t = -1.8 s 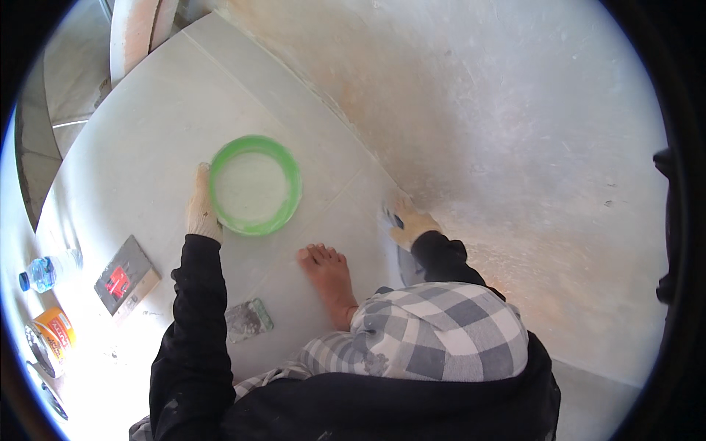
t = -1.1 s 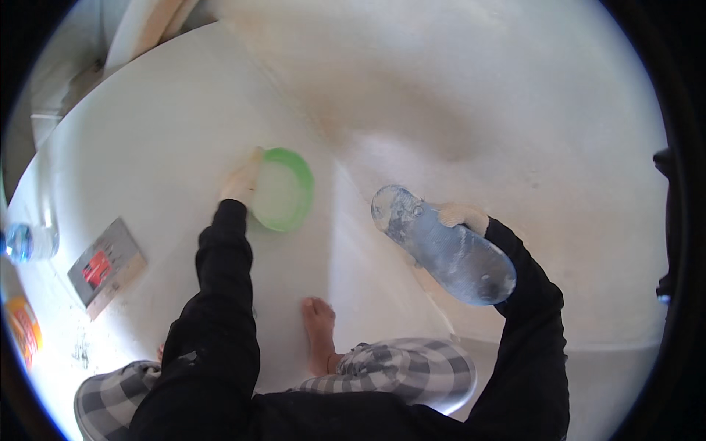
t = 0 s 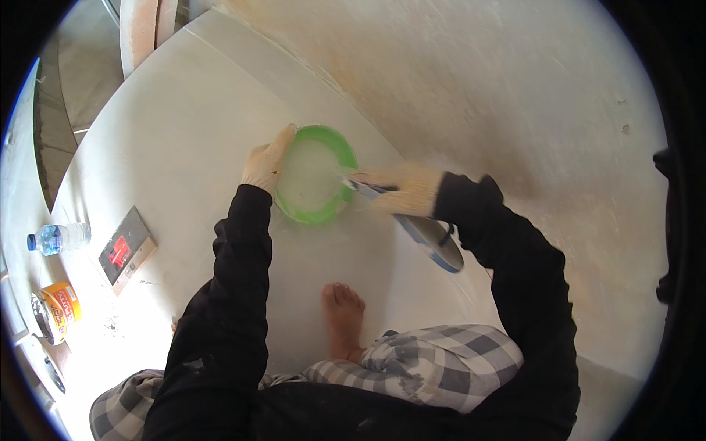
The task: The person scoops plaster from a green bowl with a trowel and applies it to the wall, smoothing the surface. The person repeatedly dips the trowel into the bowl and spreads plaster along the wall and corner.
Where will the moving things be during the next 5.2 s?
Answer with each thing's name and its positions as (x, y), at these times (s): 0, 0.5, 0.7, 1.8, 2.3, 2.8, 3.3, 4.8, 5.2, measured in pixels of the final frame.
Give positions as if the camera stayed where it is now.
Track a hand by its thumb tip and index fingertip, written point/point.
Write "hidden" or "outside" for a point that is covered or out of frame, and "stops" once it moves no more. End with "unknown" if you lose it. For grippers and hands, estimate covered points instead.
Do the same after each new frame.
green plastic bowl: (316, 174) (309, 173) (272, 183) (265, 186) (273, 186) (288, 190) (290, 189) (299, 194) (288, 185)
blue-grey flip-flop used as a trowel: (408, 218) (408, 247) (419, 244) (396, 220) (447, 259) (406, 235) (404, 271) (366, 228) (378, 256)
left hand: (288, 129)/(292, 152) (261, 133)/(276, 146) (211, 168)/(225, 180) (207, 200)/(191, 188) (225, 156)/(237, 173) (247, 149)/(270, 156) (261, 150)/(266, 165) (275, 151)/(281, 165) (246, 159)/(261, 178)
right hand: (374, 208)/(360, 179) (404, 230)/(368, 228) (410, 232)/(406, 200) (387, 199)/(392, 172) (449, 237)/(423, 227) (391, 234)/(368, 193) (386, 268)/(366, 244) (333, 210)/(334, 211) (385, 231)/(347, 237)

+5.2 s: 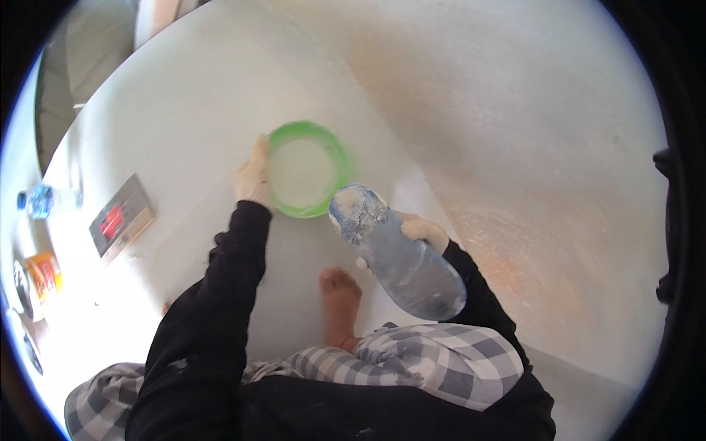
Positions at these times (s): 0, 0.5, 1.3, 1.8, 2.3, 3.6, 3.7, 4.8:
green plastic bowl: (306, 169) (292, 173) (292, 173) (294, 184) (305, 189) (300, 186) (300, 185) (305, 189)
blue-grey flip-flop used as a trowel: (397, 255) (425, 228) (418, 225) (470, 289) (411, 245) (432, 252) (430, 247) (460, 281)
left hand: (263, 136)/(276, 159) (223, 179)/(217, 166) (220, 174)/(212, 161) (240, 136)/(253, 155) (267, 140)/(284, 153) (243, 140)/(269, 156) (241, 140)/(270, 157) (254, 129)/(280, 153)
right hand: (409, 228)/(365, 230) (416, 230)/(425, 200) (412, 215)/(418, 185) (463, 270)/(453, 254) (403, 239)/(384, 203) (427, 245)/(425, 217) (424, 243)/(424, 214) (453, 265)/(454, 244)

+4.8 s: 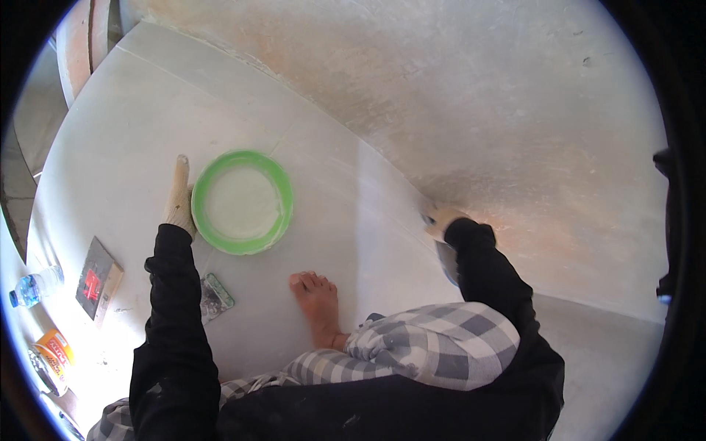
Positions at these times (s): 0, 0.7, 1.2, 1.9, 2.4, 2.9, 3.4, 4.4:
green plastic bowl: (243, 202) (262, 199) (262, 198) (265, 198) (270, 193) (260, 198) (251, 199) (258, 199)
blue-grey flip-flop used as a trowel: (441, 245) (323, 221) (399, 211) (412, 221) (368, 218) (402, 234) (404, 211) (430, 258)
left hand: (182, 159)/(217, 171) (218, 158)/(232, 173) (218, 154)/(236, 173) (225, 159)/(233, 168) (230, 153)/(240, 163) (217, 153)/(239, 162) (210, 158)/(227, 160) (205, 163)/(225, 160)
right hand: (429, 231)/(426, 209) (332, 233)/(308, 201) (393, 212)/(382, 181) (397, 210)/(394, 175) (346, 224)/(323, 190) (391, 223)/(375, 205) (394, 204)/(391, 176) (419, 258)/(402, 224)

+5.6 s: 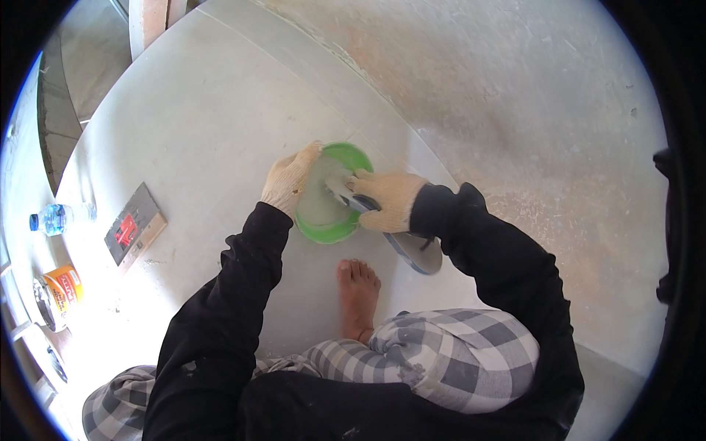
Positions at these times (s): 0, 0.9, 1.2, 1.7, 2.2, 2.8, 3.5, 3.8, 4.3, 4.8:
green plastic bowl: (332, 193) (324, 184) (335, 182) (352, 183) (341, 179) (346, 178) (347, 176) (324, 180) (316, 180) (311, 180)
blue-grey flip-flop used as a trowel: (388, 224) (454, 260) (423, 233) (406, 229) (400, 236) (431, 206) (430, 247) (451, 264) (458, 249) (428, 217)
left hand: (312, 145)/(319, 161) (263, 141)/(303, 153) (293, 135)/(322, 146) (323, 137)/(325, 161) (304, 133)/(316, 158) (325, 129)/(323, 159) (316, 127)/(316, 148) (274, 137)/(302, 145) (267, 137)/(295, 145) (263, 135)/(292, 145)
right hand: (369, 218)/(355, 186) (446, 249)/(453, 214) (416, 240)/(409, 200) (383, 211)/(371, 182) (394, 248)/(375, 210) (421, 209)/(404, 180) (421, 228)/(388, 227) (447, 257)/(439, 225) (453, 247)/(457, 222) (425, 211)/(424, 181)

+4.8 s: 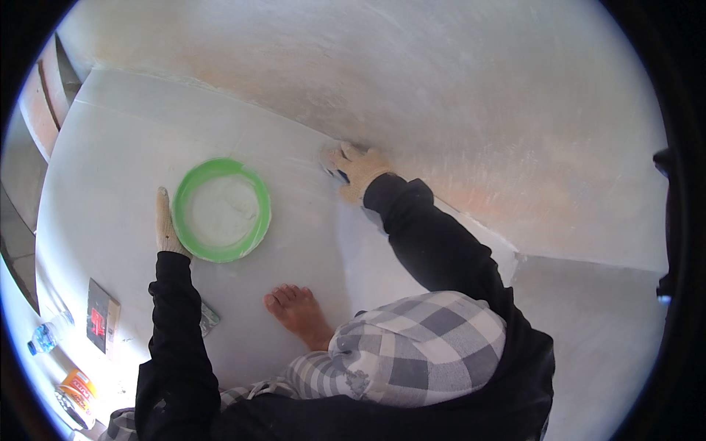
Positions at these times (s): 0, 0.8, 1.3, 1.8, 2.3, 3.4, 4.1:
green plastic bowl: (222, 209) (238, 210) (247, 203) (251, 206) (263, 203) (268, 194) (228, 196)
blue-grey flip-flop used as a trowel: (357, 192) (348, 246) (367, 272) (373, 223) (328, 220) (331, 207) (375, 247)
left hand: (158, 192)/(192, 184) (190, 175)/(208, 182) (200, 171)/(211, 180) (205, 173)/(218, 185) (234, 157)/(235, 180) (237, 144)/(234, 172) (179, 176)/(206, 177)
right hand: (351, 188)/(338, 156) (347, 242)/(318, 220) (352, 269)/(329, 249) (353, 225)/(333, 194) (300, 235)/(287, 222) (299, 223)/(295, 209) (393, 218)/(350, 223)

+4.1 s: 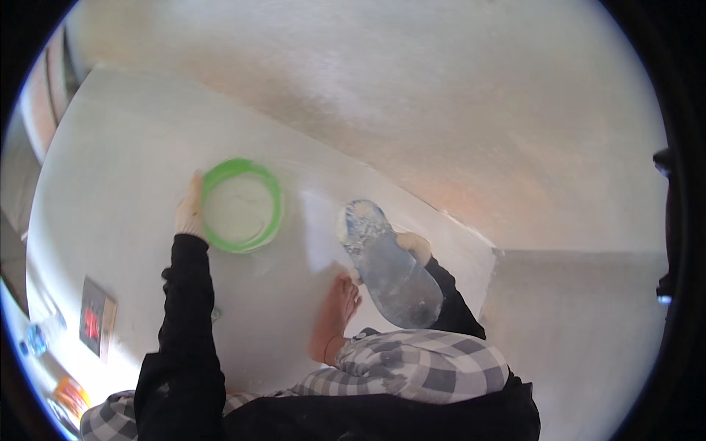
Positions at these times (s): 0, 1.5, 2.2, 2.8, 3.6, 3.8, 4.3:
green plastic bowl: (240, 205) (212, 223) (241, 215) (257, 204) (269, 194) (271, 194) (242, 193)
blue-grey flip-flop used as a trowel: (388, 266) (375, 225) (401, 245) (365, 259) (358, 208) (355, 220) (382, 258)
left hand: (196, 180)/(221, 184) (182, 254)/(159, 248) (193, 193)/(221, 190) (218, 173)/(230, 184) (241, 155)/(237, 178) (244, 151)/(239, 172) (194, 170)/(212, 176)
right hand: (407, 241)/(364, 243) (365, 215)/(362, 188) (404, 228)/(374, 223) (349, 256)/(325, 237) (325, 212)/(309, 194) (324, 227)/(310, 213) (386, 234)/(355, 240)

